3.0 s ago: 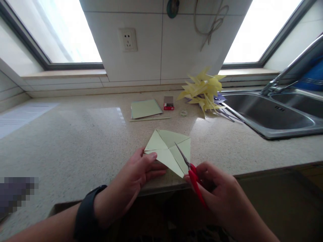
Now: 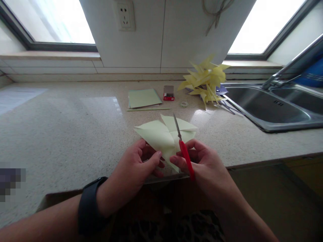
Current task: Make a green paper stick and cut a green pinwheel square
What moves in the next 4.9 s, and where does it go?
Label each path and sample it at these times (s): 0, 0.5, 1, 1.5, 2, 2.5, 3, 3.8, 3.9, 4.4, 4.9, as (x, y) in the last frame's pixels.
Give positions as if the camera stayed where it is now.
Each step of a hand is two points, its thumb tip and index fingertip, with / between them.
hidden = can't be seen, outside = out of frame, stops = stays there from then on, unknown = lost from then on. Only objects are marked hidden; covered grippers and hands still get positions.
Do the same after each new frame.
red-handled scissors: (183, 146) (187, 151) (185, 147) (184, 146) stops
left hand: (167, 153)/(164, 146) (162, 147)/(161, 141) (167, 152)/(163, 142) (169, 155)/(164, 145) (170, 157)/(166, 148) (174, 157)/(173, 169) (174, 157)/(173, 170) (176, 163)/(172, 170) (176, 162)/(173, 169) stops
right hand: (169, 158)/(179, 156) (175, 164)/(182, 159) (170, 163)/(180, 156) (170, 165)/(181, 155) (171, 160)/(180, 155) (170, 166)/(181, 158) stops

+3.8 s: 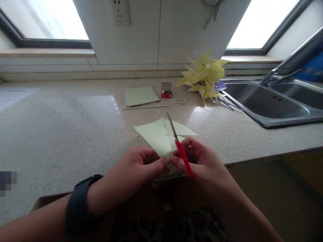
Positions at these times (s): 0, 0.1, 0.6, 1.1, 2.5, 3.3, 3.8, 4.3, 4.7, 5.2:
red-handled scissors: (179, 145) (180, 145) (179, 145) (180, 145) (179, 145) (180, 146) (198, 180) (192, 189) (191, 188) (190, 186)
left hand: (175, 161)/(171, 169) (174, 161)/(171, 168) (173, 162)/(170, 169) (172, 163)/(169, 169) (172, 164)/(168, 170) (172, 161)/(168, 168) (169, 156)/(165, 164) (166, 154)/(163, 162) stops
right hand: (168, 161)/(178, 156) (168, 162)/(178, 156) (167, 161)/(178, 156) (168, 163)/(178, 156) (168, 163)/(178, 157) (168, 163)/(178, 156) (191, 191)/(195, 193) (188, 199)/(196, 201) (186, 199)/(197, 202) (186, 196)/(196, 201)

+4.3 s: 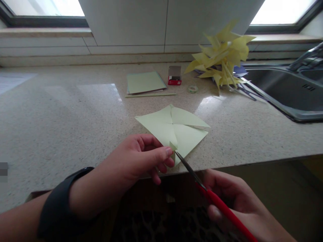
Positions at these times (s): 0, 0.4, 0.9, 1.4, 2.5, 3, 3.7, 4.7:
pale green slit paper square: (173, 127) (172, 127) (171, 127) (171, 128) (170, 128) (167, 125) (164, 124) (160, 124)
red-handled scissors: (208, 193) (206, 192) (205, 190) (205, 189) (205, 189) (197, 191) (187, 189) (186, 190)
left hand: (177, 151)/(173, 160) (177, 150)/(174, 160) (176, 148)/(172, 159) (176, 148)/(171, 160) (176, 147)/(172, 159) (174, 141)/(170, 154) (172, 141)/(168, 151) (171, 141)/(170, 152)
right hand: (205, 207)/(211, 207) (202, 207)/(213, 209) (201, 204)/(212, 207) (198, 200)/(211, 206) (198, 200)/(211, 207) (190, 205)/(199, 208) (176, 199)/(191, 206) (173, 199)/(184, 203)

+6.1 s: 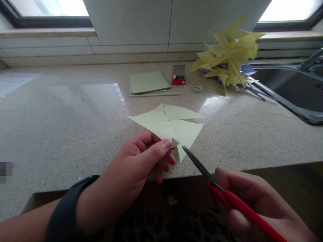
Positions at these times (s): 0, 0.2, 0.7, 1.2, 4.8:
left hand: (175, 141)/(173, 153) (175, 140)/(173, 152) (177, 143)/(174, 156) (177, 142)/(174, 155) (187, 161)/(183, 159)
right hand: (230, 216)/(224, 216) (225, 213)/(219, 212) (221, 210)/(220, 213) (223, 210)/(224, 215) unknown

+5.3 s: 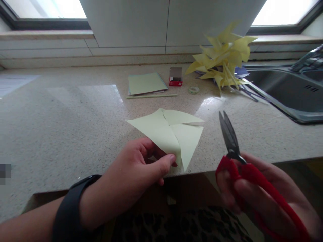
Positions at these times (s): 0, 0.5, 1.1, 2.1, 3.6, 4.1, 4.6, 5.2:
pale green slit paper square: (170, 130) (172, 129) (174, 127) (188, 142) (185, 136) (180, 137) stops
red-handled scissors: (240, 168) (209, 144) (205, 141) (264, 157) (222, 170) (217, 172) (219, 175) (218, 169)
left hand: (180, 158)/(178, 160) (181, 158)/(182, 152) (185, 158)/(179, 157) (170, 150)/(175, 159) (163, 134)/(178, 150) (182, 160)/(182, 174) (182, 158)/(182, 175) (184, 168)/(182, 182)
right hand: (224, 170)/(224, 182) (182, 161)/(194, 153) (180, 154)/(194, 151) (238, 162)/(240, 163) (199, 180)/(202, 174) (195, 184)/(198, 179) (193, 192)/(198, 175) (193, 179)/(196, 176)

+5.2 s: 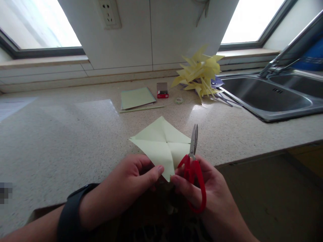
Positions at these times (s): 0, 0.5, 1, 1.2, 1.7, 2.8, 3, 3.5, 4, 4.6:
left hand: (167, 169)/(167, 182) (173, 183)/(170, 186) (170, 179)/(166, 184) (168, 173)/(165, 185) (166, 169)/(164, 185) (167, 173)/(160, 188) (167, 172)/(164, 186) (168, 175)/(169, 184) (168, 176)/(169, 185) (167, 176)/(167, 185)
right hand: (172, 177)/(178, 175) (172, 180)/(178, 171) (173, 175)/(177, 171) (171, 176)/(176, 170) (166, 184)/(177, 172) (172, 174)/(176, 168) (170, 177)/(176, 170) (170, 176)/(176, 168) (170, 177)/(177, 170) (170, 174)/(176, 167)

